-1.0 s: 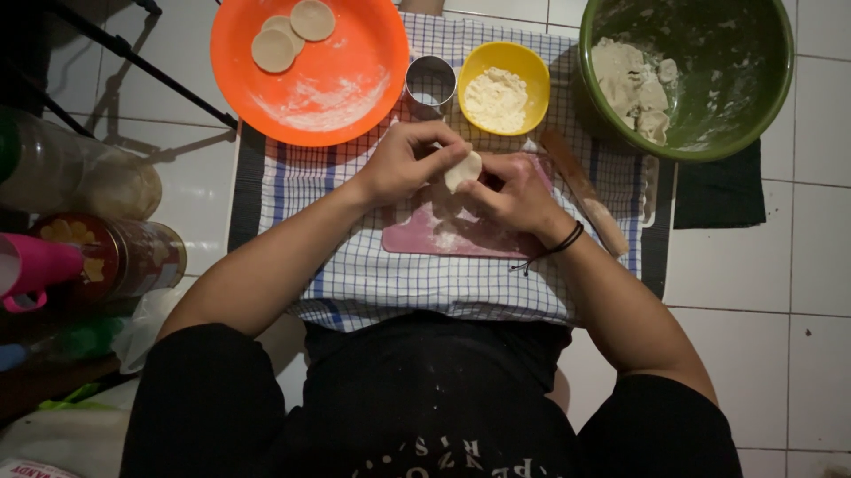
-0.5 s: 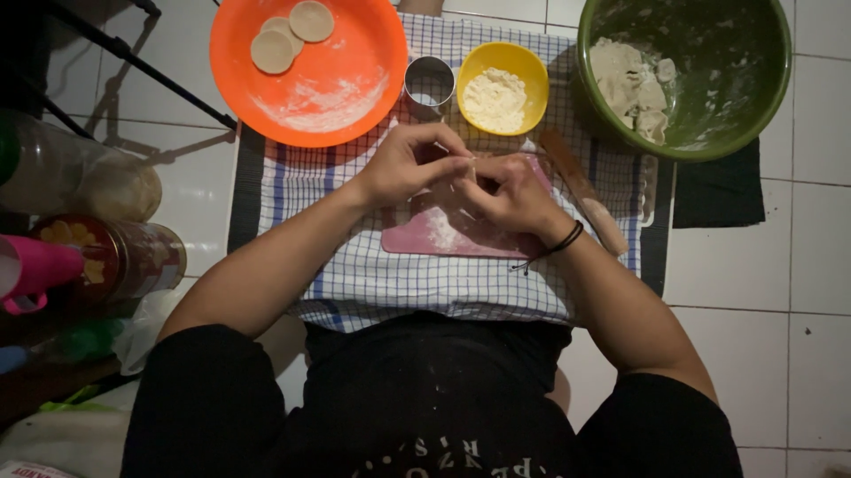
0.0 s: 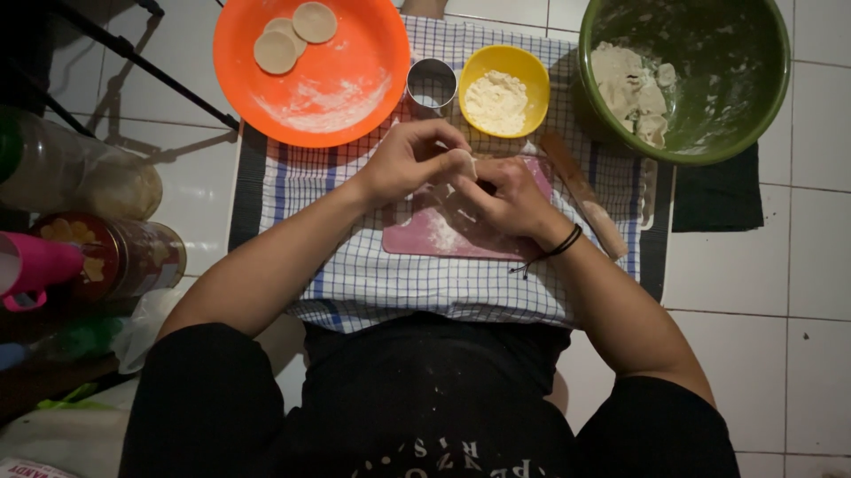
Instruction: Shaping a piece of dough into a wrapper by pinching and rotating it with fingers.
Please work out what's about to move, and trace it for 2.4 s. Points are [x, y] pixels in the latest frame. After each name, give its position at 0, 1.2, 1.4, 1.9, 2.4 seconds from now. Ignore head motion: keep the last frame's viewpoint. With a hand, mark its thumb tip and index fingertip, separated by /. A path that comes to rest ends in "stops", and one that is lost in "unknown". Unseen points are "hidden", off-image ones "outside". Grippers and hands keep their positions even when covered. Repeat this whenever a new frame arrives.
left hand: [463, 156]/[465, 151] [460, 158]/[458, 164] [460, 151]/[460, 157] [460, 162]/[447, 180] [463, 156]/[443, 183]

